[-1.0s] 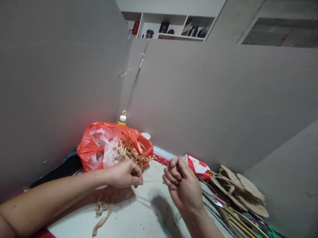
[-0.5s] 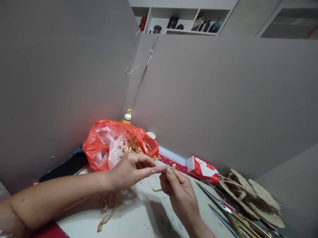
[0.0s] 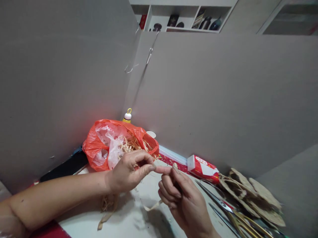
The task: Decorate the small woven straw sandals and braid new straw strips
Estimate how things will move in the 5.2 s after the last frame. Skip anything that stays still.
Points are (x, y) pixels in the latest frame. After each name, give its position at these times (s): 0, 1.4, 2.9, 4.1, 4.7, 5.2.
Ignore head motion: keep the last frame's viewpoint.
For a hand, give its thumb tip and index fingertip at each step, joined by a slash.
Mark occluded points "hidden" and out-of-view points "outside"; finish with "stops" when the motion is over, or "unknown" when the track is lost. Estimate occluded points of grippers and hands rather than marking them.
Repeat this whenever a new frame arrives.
bunch of long straw strips: (163, 171) (150, 184) (157, 165) (166, 169) (197, 187) (184, 186)
left hand: (154, 165)/(150, 170) (128, 133)/(130, 135) (141, 144)/(139, 149) (148, 179)/(139, 189) (130, 152)/(127, 160) (148, 142)/(149, 141)
right hand: (171, 167)/(159, 172) (158, 166)/(150, 178) (165, 152)/(159, 145) (179, 158)/(171, 163) (224, 151)/(223, 173) (191, 150)/(192, 169)

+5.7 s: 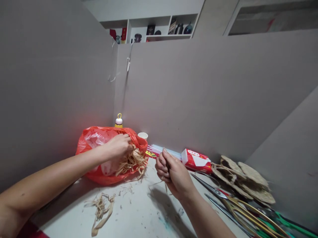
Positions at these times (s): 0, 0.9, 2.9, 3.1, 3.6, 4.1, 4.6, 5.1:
bunch of long straw strips: (164, 181) (157, 180) (170, 179) (171, 190) (164, 190) (165, 187) (156, 192) (155, 190)
tangled clump of straw: hidden hidden hidden hidden (134, 159) (127, 153) (134, 180) (131, 172)
right hand: (161, 148)/(165, 165) (151, 153)/(145, 149) (182, 141)/(185, 161) (163, 150)/(172, 166) (144, 166)/(148, 175) (152, 157)/(154, 164) (145, 165)/(146, 170) (147, 158)/(156, 174)

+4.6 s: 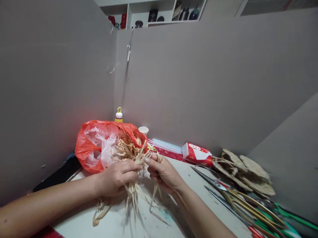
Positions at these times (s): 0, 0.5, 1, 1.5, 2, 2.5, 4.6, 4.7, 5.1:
bunch of long straw strips: (157, 185) (155, 183) (155, 182) (139, 179) (136, 175) (155, 173) (150, 175) (150, 173) (144, 178)
tangled clump of straw: (134, 173) (130, 166) (130, 158) (127, 164) (126, 167) (132, 161) hidden (133, 155) (124, 150)
left hand: (134, 183)/(140, 181) (142, 163)/(142, 163) (128, 154)/(132, 156) (137, 153)/(138, 152) (139, 164)/(139, 162) (135, 159)/(136, 163) unknown
right hand: (145, 159)/(147, 163) (148, 152)/(156, 168) (154, 149)/(153, 160) (141, 161)/(142, 178) (137, 172)/(138, 170) (150, 154)/(145, 158) (146, 157)/(152, 166) (147, 155)/(151, 164) (144, 158)/(147, 163)

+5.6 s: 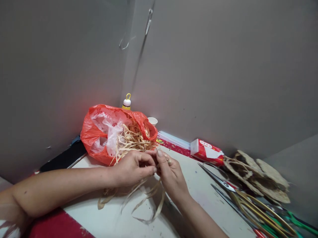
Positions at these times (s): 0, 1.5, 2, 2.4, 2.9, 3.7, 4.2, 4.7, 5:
bunch of long straw strips: (154, 177) (137, 174) (135, 172) (135, 172) (135, 173) (134, 168) (136, 169) (133, 169) (133, 169)
left hand: (154, 169)/(153, 175) (161, 162)/(159, 173) (161, 159)/(158, 171) (160, 158)/(159, 172) (163, 168)/(156, 184) (159, 158)/(157, 170) (159, 160)/(153, 170) (157, 157)/(149, 167) (158, 159)/(154, 171)
right hand: (157, 150)/(144, 152) (163, 153)/(157, 153) (156, 158)/(156, 160) (158, 157)/(160, 159) (158, 165)/(155, 159) (161, 165)/(157, 146) (160, 167)/(153, 153) (158, 167)/(155, 152) (158, 166)/(154, 156)

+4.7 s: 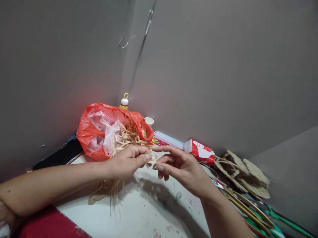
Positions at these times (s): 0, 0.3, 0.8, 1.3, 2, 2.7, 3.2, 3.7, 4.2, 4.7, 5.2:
bunch of long straw strips: (130, 168) (130, 168) (137, 169) (134, 167) (130, 177) (126, 177) (130, 174) (128, 172) (124, 163) (123, 168) (122, 168)
small woven straw sandal sole: (256, 171) (256, 171) (256, 171) (256, 171) (257, 170) (221, 175) (169, 182) (146, 179) (138, 168) (136, 171) (135, 171)
left hand: (154, 156)/(146, 166) (155, 159)/(151, 170) (158, 158)/(152, 171) (156, 157)/(148, 168) (158, 170)/(150, 181) (157, 170)/(149, 181) (151, 153)/(148, 161) (147, 148)/(150, 159) (144, 141)/(147, 151) (144, 145)/(146, 155) (141, 144)/(142, 155)
right hand: (155, 166)/(152, 152) (155, 165)/(151, 156) (158, 165)/(154, 156) (160, 156)/(156, 160) (256, 182)/(263, 182) unknown

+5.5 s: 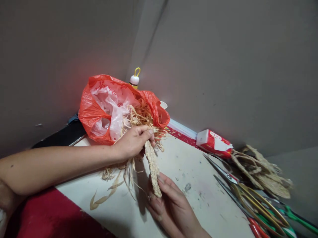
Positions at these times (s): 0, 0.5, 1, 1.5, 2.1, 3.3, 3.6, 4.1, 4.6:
bunch of long straw strips: (129, 157) (130, 159) (131, 159) (134, 158) (133, 155) (130, 169) (129, 170) (132, 172) (129, 170)
small woven straw sandal sole: (152, 167) (152, 169) (151, 170) (155, 170) (242, 142) (295, 160) stops
left hand: (155, 131)/(155, 143) (157, 130)/(155, 142) (158, 128)/(156, 141) (160, 129)/(158, 141) (160, 126)/(152, 136) (166, 156)/(156, 162) (167, 161)/(159, 170) (172, 165)/(157, 172) (166, 162)/(154, 170)
right hand: (158, 177)/(154, 185) (156, 179)/(152, 186) (155, 178)/(147, 185) (159, 176)/(155, 163) (246, 147)/(244, 146) (162, 159)/(159, 148) (163, 159)/(158, 152) (166, 160)/(160, 170) (168, 156)/(155, 167)

